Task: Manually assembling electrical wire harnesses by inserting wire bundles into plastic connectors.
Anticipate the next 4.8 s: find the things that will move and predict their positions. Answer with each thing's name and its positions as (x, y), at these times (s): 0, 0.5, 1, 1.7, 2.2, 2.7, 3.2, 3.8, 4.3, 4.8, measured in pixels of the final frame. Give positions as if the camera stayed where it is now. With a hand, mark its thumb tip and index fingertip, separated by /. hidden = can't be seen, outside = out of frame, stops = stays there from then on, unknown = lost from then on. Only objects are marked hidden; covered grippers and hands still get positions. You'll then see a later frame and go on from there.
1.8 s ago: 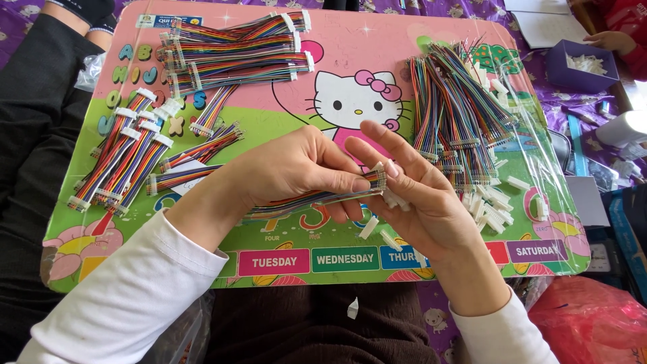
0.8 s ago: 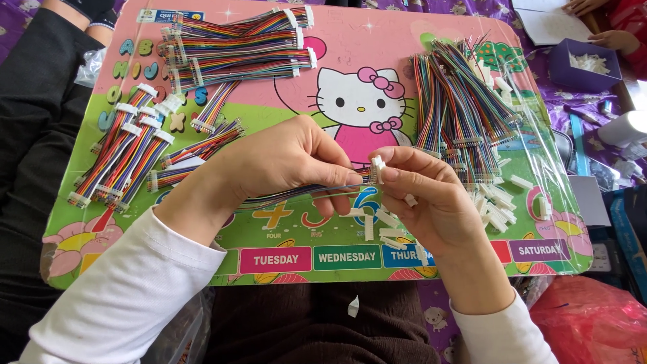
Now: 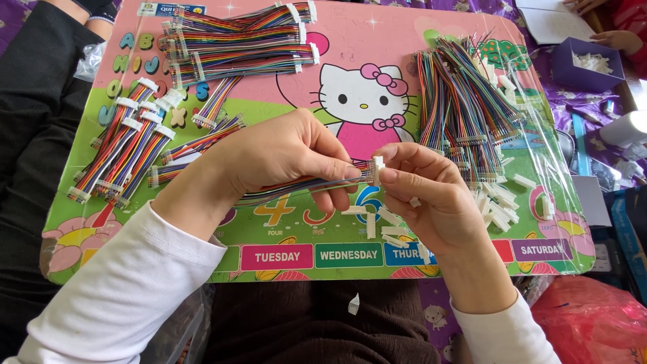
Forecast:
rainbow wire bundle: (301, 185) (302, 185) (302, 187) (315, 191) (308, 190) (327, 164) (326, 157) (327, 156) (353, 165) (292, 165)
left hand: (354, 181)/(352, 193) (352, 180)/(351, 192) (351, 179)/(348, 191) (353, 178)/(343, 194) (356, 181)/(353, 193) (354, 169)/(341, 187) (346, 170)/(343, 184) (359, 165)/(350, 179) (343, 167)/(328, 187) (349, 151)/(348, 163)
right hand: (389, 175)/(383, 155) (386, 177)/(382, 156) (383, 178)/(381, 157) (382, 174)/(378, 155) (382, 181)/(378, 158) (385, 171)/(381, 151) (383, 167)/(381, 148) (382, 164)/(379, 150) (368, 176)/(371, 153) (377, 161)/(379, 148)

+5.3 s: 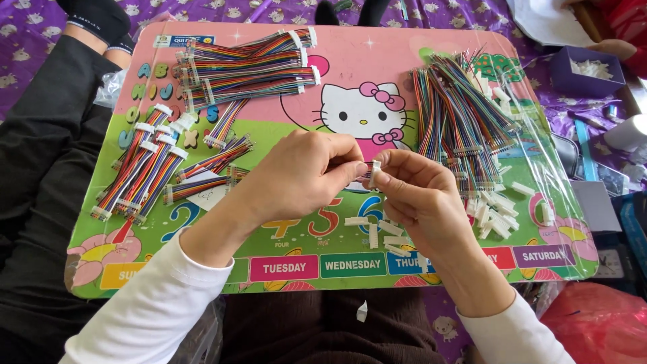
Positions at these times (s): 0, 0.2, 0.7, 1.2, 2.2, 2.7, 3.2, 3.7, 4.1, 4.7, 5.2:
rainbow wire bundle: (308, 172) (327, 167) (306, 183) (313, 177) (303, 184) (304, 184) (325, 162) (328, 164) (321, 189) (318, 191) (316, 193)
white plastic connector: (375, 173) (373, 175) (374, 172) (375, 175) (376, 174) (379, 172) (393, 157) (394, 157) (391, 160) (387, 159) (385, 160)
left hand: (356, 169)/(354, 184) (351, 163)/(351, 180) (363, 159)/(357, 178) (348, 168)/(344, 183) (356, 163)/(352, 186) (365, 160)/(361, 186) (375, 175)/(371, 170) (365, 182)/(372, 180) (359, 165)/(361, 173) (355, 170)/(364, 173) (349, 176)/(361, 173)
right hand: (378, 174)/(377, 163) (379, 177)/(376, 163) (376, 175)/(374, 163) (380, 177)/(375, 165) (382, 177)/(378, 165) (385, 176)/(381, 166) (402, 161)/(396, 147) (404, 158)/(399, 145) (404, 157)/(393, 145) (399, 157)/(389, 144) (398, 159)/(387, 146)

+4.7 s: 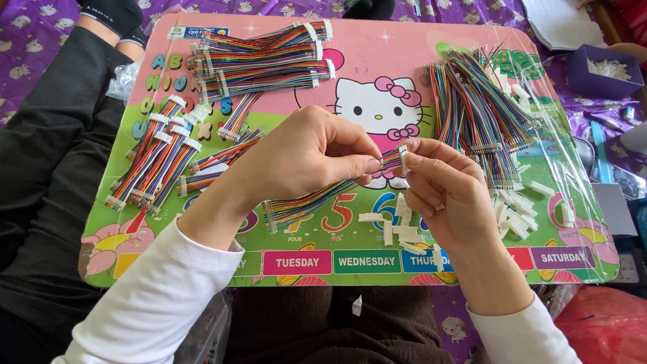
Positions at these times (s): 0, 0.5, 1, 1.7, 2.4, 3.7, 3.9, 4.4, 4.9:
rainbow wire bundle: (334, 189) (332, 191) (360, 174) (352, 165) (355, 162) (338, 162) (332, 163) (356, 154) (356, 155)
left hand: (374, 169)/(382, 173) (367, 175)/(379, 173) (389, 203)/(392, 181) (387, 170)/(400, 160) (373, 171)/(368, 174) (375, 165)/(372, 169) (383, 159)/(392, 155) (389, 137)/(400, 122) (379, 154)/(390, 146)

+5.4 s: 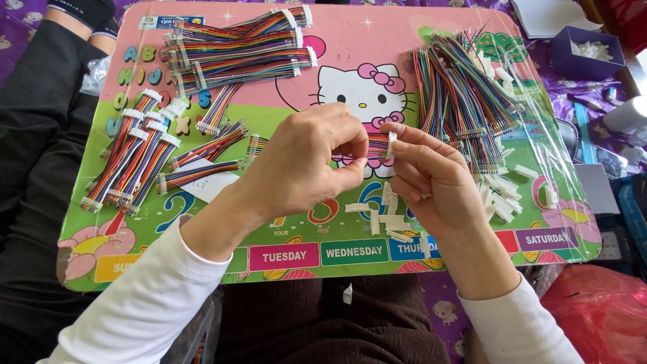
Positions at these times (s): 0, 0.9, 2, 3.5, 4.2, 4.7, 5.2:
rainbow wire bundle: (329, 148) (336, 154) (255, 59) (256, 74) stops
white plastic connector: (391, 146) (388, 147) (310, 56) (314, 76) stops
rainbow wire bundle: hidden hidden hidden (425, 85) (383, 96) (335, 114) (360, 190)
left hand: (358, 163)/(355, 159) (354, 151)/(347, 149) (307, 44)/(307, 45) (407, 157)/(428, 150) (392, 134)/(406, 139) (338, 59)/(363, 55) (402, 147)/(410, 157)
right hand: (404, 147)/(388, 124) (399, 144)/(388, 119) (414, 130)/(413, 102) (413, 159)/(401, 154) (381, 182)/(381, 187) (376, 188)/(362, 158) (418, 152)/(405, 147)

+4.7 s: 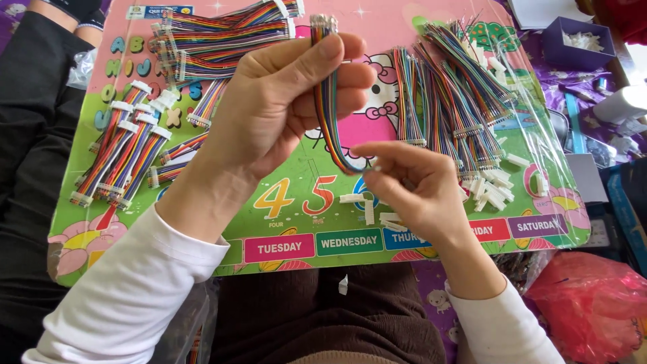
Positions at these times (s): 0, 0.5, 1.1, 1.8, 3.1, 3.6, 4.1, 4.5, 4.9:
rainbow wire bundle: (327, 106) (353, 183) (340, 203) (338, 201) (341, 191) (341, 189) (338, 188) (338, 190) (334, 196)
left hand: (328, 49)/(354, 44) (394, 139)/(404, 149) (392, 161)/(396, 171) (388, 160)/(401, 164) (391, 160)/(390, 174) (393, 159)/(403, 163) (389, 153)/(392, 165) (392, 157)/(399, 163) (389, 158)/(400, 164)
right hand: (370, 180)/(356, 151) (411, 144)/(398, 139) (410, 144)/(402, 136) (408, 144)/(405, 136) (406, 151)/(406, 141) (411, 145)/(408, 138) (408, 146)/(405, 140) (407, 145)/(405, 138) (406, 144)/(397, 131)

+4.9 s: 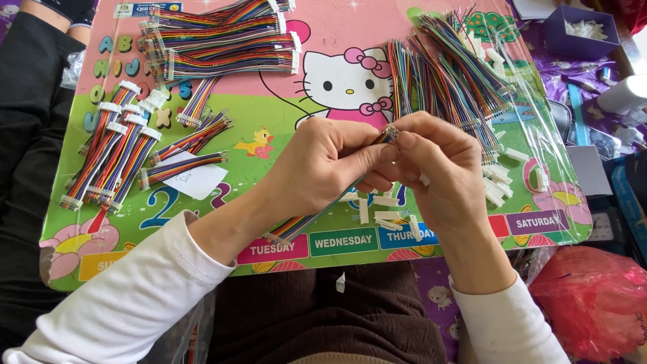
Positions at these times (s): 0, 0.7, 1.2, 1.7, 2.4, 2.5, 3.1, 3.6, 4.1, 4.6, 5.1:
rainbow wire bundle: (332, 194) (332, 193) (327, 194) (326, 191) (328, 195) (329, 194) (330, 192) (332, 201) (332, 207) (327, 210) (332, 161)
left hand: (387, 155)/(399, 161) (392, 154)/(400, 161) (381, 156)/(396, 153) (388, 156)/(398, 154) (384, 167)/(396, 163) (386, 164)/(395, 166) (384, 163)/(398, 162) (383, 170)/(388, 172) (381, 173)/(384, 180) (378, 182)/(383, 184) (374, 155)/(386, 164)
right hand: (406, 140)/(396, 127) (408, 141)/(400, 126) (395, 142)/(393, 135) (408, 139)/(398, 119) (405, 142)/(399, 135) (406, 144)/(399, 134) (405, 140)/(403, 133) (395, 138)/(376, 133) (389, 144)/(369, 147) (386, 145)/(365, 143) (404, 131)/(386, 143)

